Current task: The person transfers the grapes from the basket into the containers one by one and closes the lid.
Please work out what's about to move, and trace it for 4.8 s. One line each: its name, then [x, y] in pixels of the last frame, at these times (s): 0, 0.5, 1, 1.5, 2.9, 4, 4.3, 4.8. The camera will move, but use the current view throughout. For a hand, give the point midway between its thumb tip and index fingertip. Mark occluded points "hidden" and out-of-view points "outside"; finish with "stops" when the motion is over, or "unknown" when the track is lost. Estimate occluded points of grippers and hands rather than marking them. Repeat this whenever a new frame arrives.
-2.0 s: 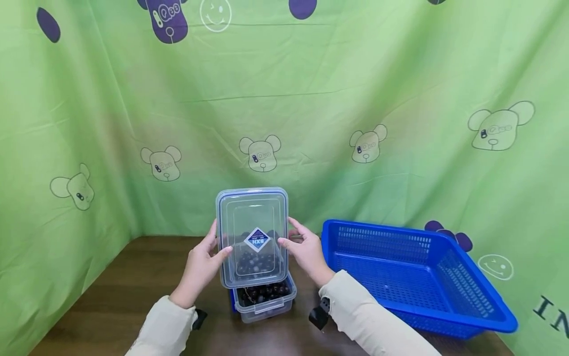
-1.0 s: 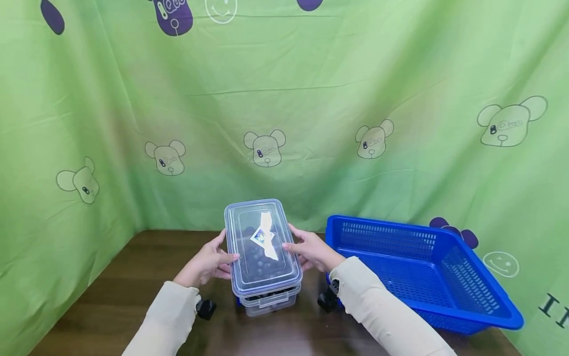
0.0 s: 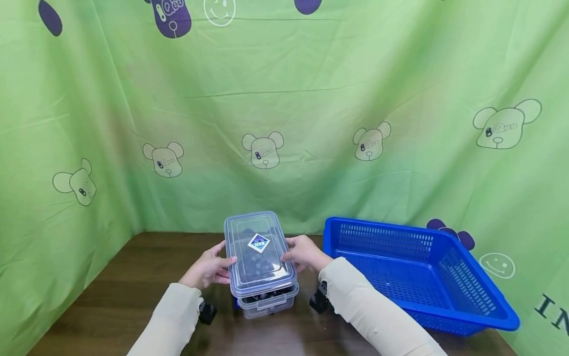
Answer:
clear plastic lid with diamond label: [259, 251] [259, 254] [259, 259] [260, 262] stops
left hand: [247, 251] [249, 256] [251, 264] [252, 266] stops
right hand: [298, 250] [297, 257] [299, 265] [299, 266] [306, 266] [303, 259] [300, 261] [298, 266]

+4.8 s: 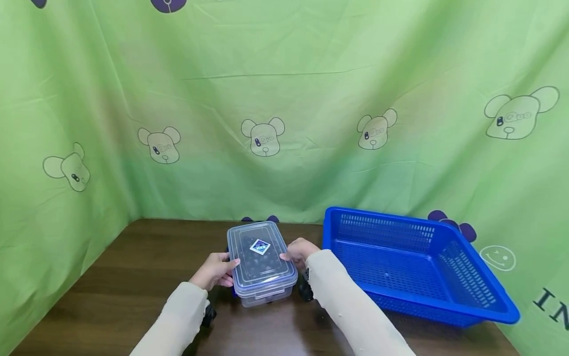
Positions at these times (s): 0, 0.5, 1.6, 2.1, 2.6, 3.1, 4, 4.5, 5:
left hand: [254, 259] [250, 257] [240, 257] [239, 258] [240, 257] [239, 258] [236, 255] [233, 260] [237, 262]
right hand: [298, 257] [291, 251] [286, 260] [285, 258] [285, 252] stops

